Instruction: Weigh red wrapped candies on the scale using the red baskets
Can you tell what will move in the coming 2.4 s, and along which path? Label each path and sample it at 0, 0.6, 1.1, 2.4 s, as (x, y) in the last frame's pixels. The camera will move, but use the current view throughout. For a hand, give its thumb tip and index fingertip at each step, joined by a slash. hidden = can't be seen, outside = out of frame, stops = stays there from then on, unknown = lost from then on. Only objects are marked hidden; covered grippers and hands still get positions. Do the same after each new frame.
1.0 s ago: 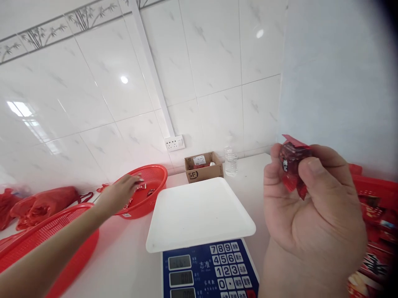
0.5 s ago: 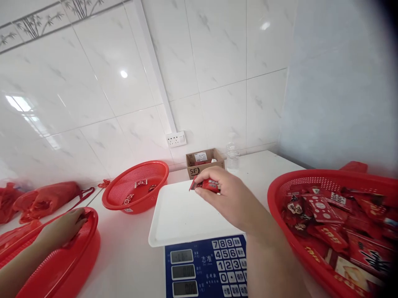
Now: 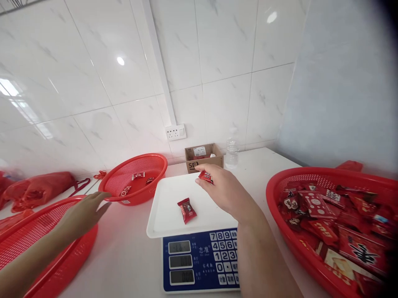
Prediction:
small red wrapped candy: (206, 176) (202, 195) stops
left hand: (108, 200)/(111, 198) (208, 229)/(210, 199) (209, 208)/(208, 183) (195, 197)/(206, 189)

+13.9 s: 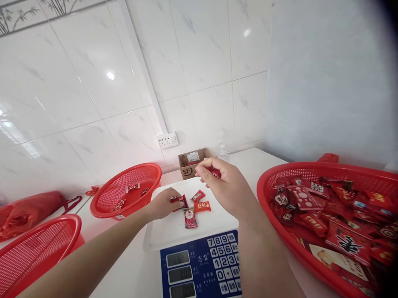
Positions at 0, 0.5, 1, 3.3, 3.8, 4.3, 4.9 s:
red plastic basket: (37, 254) (37, 254) (37, 254) hidden hidden (107, 187) (119, 186)
dark red wrapped candy: (179, 201) hidden hidden (159, 211) stops
orange-red wrapped candy: (202, 206) (199, 201) (196, 197) (185, 206) stops
white and red snack packet: (213, 172) (211, 174) (211, 173) (203, 179) (197, 180) stops
right hand: (199, 166)/(197, 175) (196, 168)/(195, 175) (196, 168)/(194, 175) (187, 174)/(187, 181) (182, 178)/(182, 184) stops

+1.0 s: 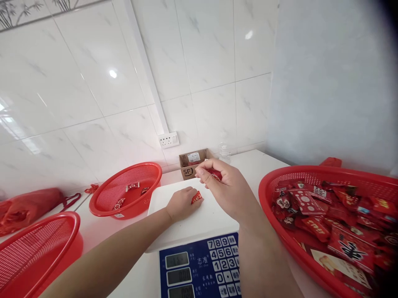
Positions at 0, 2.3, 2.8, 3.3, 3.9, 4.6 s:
red plastic basket: (37, 252) hidden hidden (107, 185) (120, 185) (126, 191)
orange-red wrapped candy: (197, 198) (186, 207) stops
white and red snack packet: (215, 174) (206, 180) (200, 181) stops
right hand: (199, 168)/(197, 176) (190, 174)/(189, 181) (184, 178)/(184, 185) stops

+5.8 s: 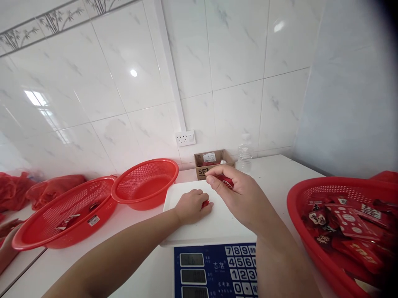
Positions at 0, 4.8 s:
orange-red wrapped candy: (205, 204) (155, 176)
white and red snack packet: (226, 181) (212, 224)
left hand: (212, 205)/(210, 204) (166, 234)/(169, 225)
right hand: (210, 176)/(206, 181) (215, 231)/(207, 227)

